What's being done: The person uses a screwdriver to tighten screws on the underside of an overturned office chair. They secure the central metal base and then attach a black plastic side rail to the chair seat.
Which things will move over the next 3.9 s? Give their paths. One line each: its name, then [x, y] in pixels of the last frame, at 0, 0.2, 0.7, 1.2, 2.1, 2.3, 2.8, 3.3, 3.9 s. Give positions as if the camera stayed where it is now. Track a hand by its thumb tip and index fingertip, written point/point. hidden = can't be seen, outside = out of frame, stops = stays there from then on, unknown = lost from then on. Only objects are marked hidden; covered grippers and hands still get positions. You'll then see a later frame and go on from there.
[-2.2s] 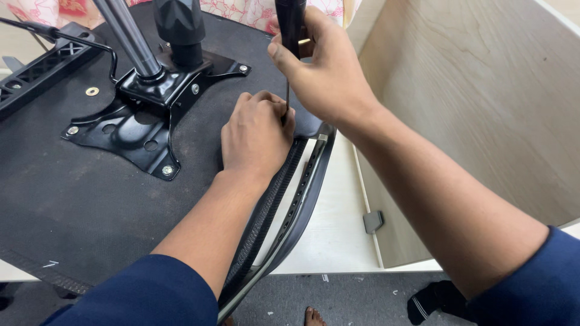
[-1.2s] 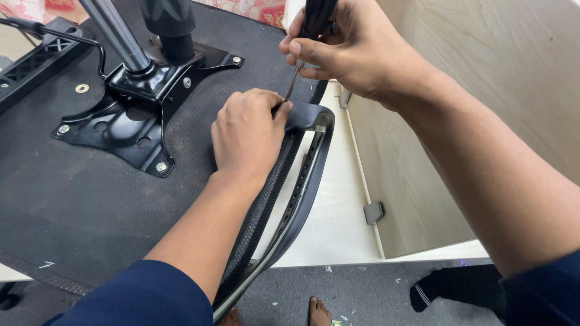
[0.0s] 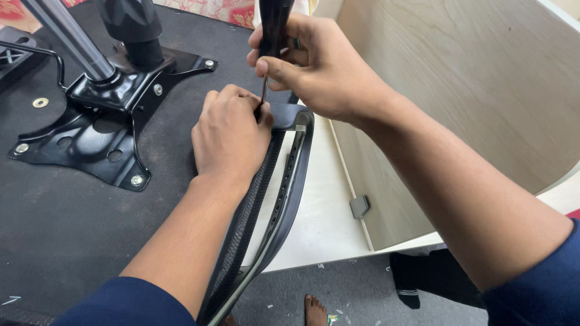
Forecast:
black-handled screwdriver: [272, 38] [278, 35] [273, 36] [267, 22] [275, 24] [290, 22] [341, 55] [299, 139] [290, 153]
black plastic armrest with lattice side rail: [272, 184] [272, 184] [276, 180] [275, 179] [274, 182] [278, 177] [268, 183] [233, 217] [238, 205]
left hand: [268, 107]/[259, 111] [267, 109]/[259, 110] [297, 124]/[257, 109] [268, 100]/[257, 102] [281, 160]/[246, 93] [277, 173]/[239, 96] [261, 163]/[232, 95] [255, 150]/[231, 114] [255, 208]/[225, 146]
right hand: [259, 64]/[252, 45] [258, 54]/[263, 41] [253, 56]/[258, 38] [257, 39]/[251, 29] [259, 37]/[261, 19] [273, 33]/[271, 24] [333, 34]/[332, 46] [260, 137]/[269, 151] [241, 159]/[248, 165]

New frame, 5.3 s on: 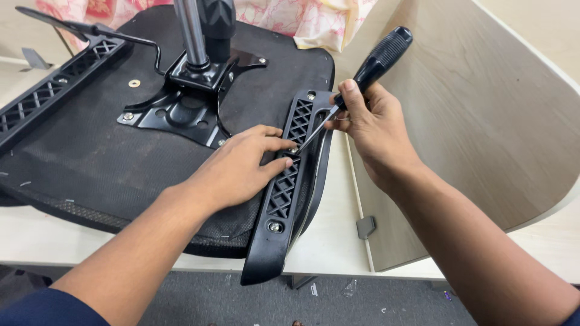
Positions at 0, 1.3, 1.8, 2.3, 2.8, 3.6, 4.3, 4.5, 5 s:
black-handled screwdriver: [362, 81] [348, 76] [342, 75] [340, 76] [346, 79] [348, 83] [332, 91] [329, 92] [340, 100]
right hand: [346, 79]/[334, 89] [331, 76]/[322, 84] [327, 81]/[319, 88] [327, 86]/[318, 84] [333, 87]/[324, 90] [337, 89]/[328, 90] [319, 114]/[314, 100] [313, 110]/[316, 95] [320, 110]/[325, 90]

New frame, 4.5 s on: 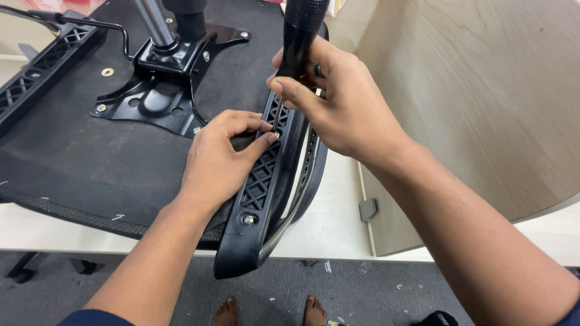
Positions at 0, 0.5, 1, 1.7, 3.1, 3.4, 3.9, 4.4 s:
black-handled screwdriver: [292, 62] [305, 71] [283, 67] [306, 73] [293, 59] [285, 68] [296, 68] [281, 87]
black plastic armrest with lattice side rail: [266, 166] [265, 168] [262, 167] [261, 164] [263, 166] [262, 170] [262, 165] [252, 168]
left hand: [273, 140]/[271, 131] [274, 141]/[270, 135] [270, 138]/[266, 131] [266, 136]/[263, 132] [265, 140]/[263, 137] [265, 139]/[263, 134] [257, 150]/[259, 130] [279, 245]/[245, 155]
right hand: [273, 85]/[279, 66] [282, 84]/[289, 59] [268, 88]/[271, 63] [270, 83]/[280, 73] [280, 76]/[274, 74] [266, 85]/[269, 82] [265, 81]/[272, 81] [256, 100]/[265, 96]

